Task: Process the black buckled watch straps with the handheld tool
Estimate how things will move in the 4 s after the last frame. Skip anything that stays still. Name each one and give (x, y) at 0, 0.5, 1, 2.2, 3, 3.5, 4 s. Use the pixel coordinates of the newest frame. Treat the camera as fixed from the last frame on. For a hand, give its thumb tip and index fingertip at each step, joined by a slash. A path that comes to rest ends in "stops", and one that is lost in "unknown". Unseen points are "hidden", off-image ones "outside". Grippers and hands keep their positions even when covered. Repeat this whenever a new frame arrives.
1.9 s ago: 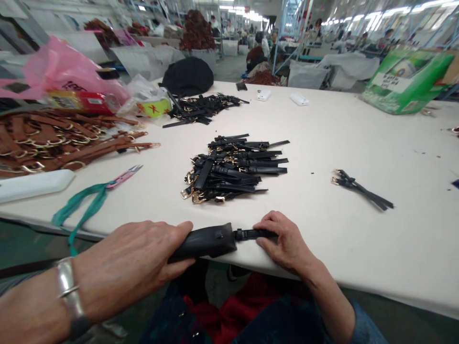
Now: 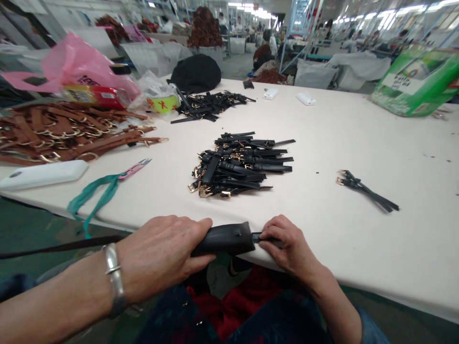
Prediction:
black corded electric trimmer: (219, 240) (212, 237) (231, 232) (202, 244) (203, 245) (204, 246) (198, 246)
black buckled strap: (266, 239) (268, 237) (273, 236) (263, 237) (262, 240) (262, 236) (359, 178)
left hand: (213, 254)/(204, 245) (204, 249)/(194, 242) (229, 242)/(219, 234) (193, 261)/(190, 251) unknown
right hand: (265, 243)/(262, 244) (271, 246)/(263, 232) (268, 244)/(263, 231) (257, 247)/(253, 236) (253, 250)/(250, 242) (251, 247)/(248, 238) (316, 174)/(319, 161)

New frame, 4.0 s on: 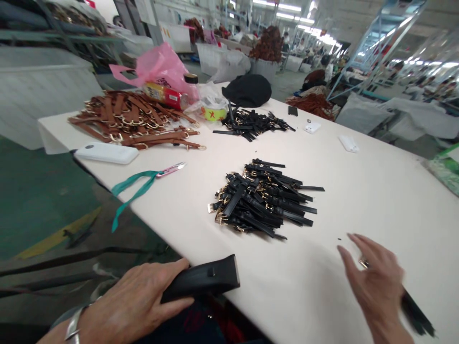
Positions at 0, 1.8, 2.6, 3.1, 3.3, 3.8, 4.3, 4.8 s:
black corded electric trimmer: (201, 280) (202, 266) (210, 259) (224, 252) (210, 265) (215, 252) (207, 273) (225, 277)
black buckled strap: hidden (257, 278) (259, 281) (260, 280) (260, 281) (261, 283) (263, 296) (266, 296)
left hand: (190, 298)/(184, 293) (194, 280)/(187, 268) (203, 274)/(193, 265) (214, 267)/(203, 259) (204, 278)/(193, 270) (206, 266)/(195, 257) (195, 289)/(188, 276) (213, 293)/(207, 282)
right hand: (340, 248)/(348, 234) (251, 277)/(250, 265) (256, 286)/(254, 276) (256, 284)/(256, 275) (256, 284)/(256, 276) (256, 283)/(255, 275) (253, 296)/(246, 292) (255, 294)/(256, 282)

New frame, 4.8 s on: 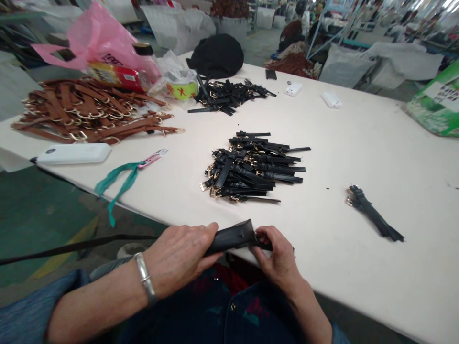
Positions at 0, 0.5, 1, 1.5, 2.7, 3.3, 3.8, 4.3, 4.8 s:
black corded electric trimmer: (227, 238) (231, 242) (219, 237) (237, 237) (210, 244) (209, 240) (213, 238) (214, 239) (192, 239)
black buckled strap: (267, 246) (268, 247) (266, 246) (269, 247) (265, 245) (260, 246) (260, 246) (257, 248) (364, 209)
left hand: (218, 252)/(212, 245) (220, 250)/(216, 247) (209, 252)/(203, 245) (228, 249)/(222, 241) (201, 255)/(193, 246) (202, 255)/(196, 244) (203, 254)/(196, 247) (205, 255)/(198, 247) (182, 257)/(176, 247)
right hand: (258, 247)/(257, 237) (258, 250)/(257, 225) (260, 249)/(259, 221) (261, 250)/(260, 219) (261, 250)/(257, 237) (257, 250)/(255, 240) (252, 248)/(251, 239) (248, 247)/(248, 236) (335, 196)/(345, 184)

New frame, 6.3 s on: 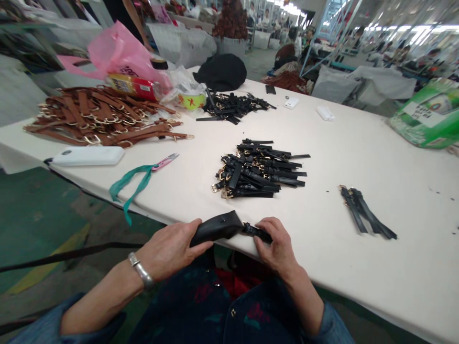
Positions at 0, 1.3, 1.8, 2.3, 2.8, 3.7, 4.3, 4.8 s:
black corded electric trimmer: (214, 229) (210, 236) (207, 238) (181, 230) (203, 239) (226, 233) (228, 226) (231, 229)
black buckled strap: (263, 234) (264, 234) (261, 237) (250, 215) (270, 238) (270, 241) (272, 238) (273, 236)
left hand: (211, 242)/(201, 237) (203, 252)/(196, 241) (200, 254)/(195, 242) (173, 252)/(168, 240) (197, 257)/(190, 246) (216, 245)/(212, 235) (218, 235)/(217, 226) (219, 236)/(218, 228)
right hand: (258, 237)/(255, 229) (256, 230)/(259, 239) (251, 234)/(255, 242) (243, 215)/(248, 225) (261, 235)/(265, 242) (252, 226)/(250, 229) (262, 239)/(257, 231) (261, 238)/(258, 232)

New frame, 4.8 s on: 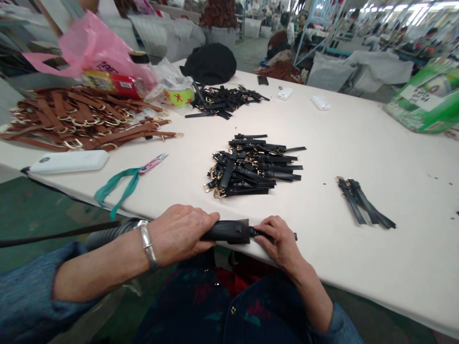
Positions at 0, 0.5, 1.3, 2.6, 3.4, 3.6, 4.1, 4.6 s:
black corded electric trimmer: (224, 231) (222, 235) (224, 235) (224, 232) (217, 226) (222, 230) (240, 229) (228, 233)
left hand: (211, 239)/(210, 230) (209, 244)/(209, 235) (211, 245)/(209, 237) (212, 241)/(208, 234) (209, 238)/(201, 230) (212, 246)/(204, 237) (229, 240)/(223, 229) (218, 248)/(209, 239)
right hand: (257, 237)/(254, 230) (257, 236)/(254, 230) (258, 236)/(254, 230) (257, 236)/(254, 229) (268, 239)/(263, 229) stops

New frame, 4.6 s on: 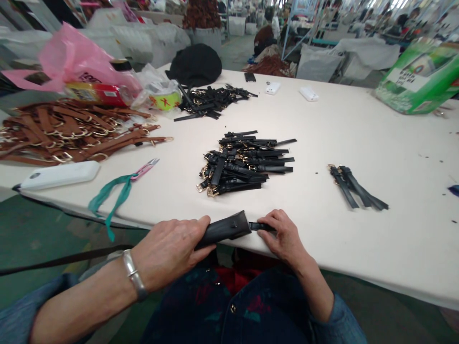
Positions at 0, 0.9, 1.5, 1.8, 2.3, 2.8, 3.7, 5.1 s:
black corded electric trimmer: (222, 229) (213, 223) (200, 220) (206, 225) (209, 225) (210, 233) (226, 240) (237, 227)
black buckled strap: (267, 226) (264, 224) (267, 225) (267, 226) (266, 231) (267, 234) (270, 236) (271, 232)
left hand: (212, 244)/(203, 237) (207, 237)/(200, 229) (191, 237)/(182, 230) (197, 241)/(188, 234) (201, 240)/(191, 234) (201, 251)/(193, 243) (217, 253)/(211, 247) (230, 237)/(222, 229)
right hand: (262, 231)/(257, 223) (259, 231)/(259, 219) (266, 226)/(258, 225) (261, 234)/(252, 226) (257, 241)/(242, 233) (259, 239)/(256, 226) (266, 241)/(264, 233) (267, 235)/(264, 233)

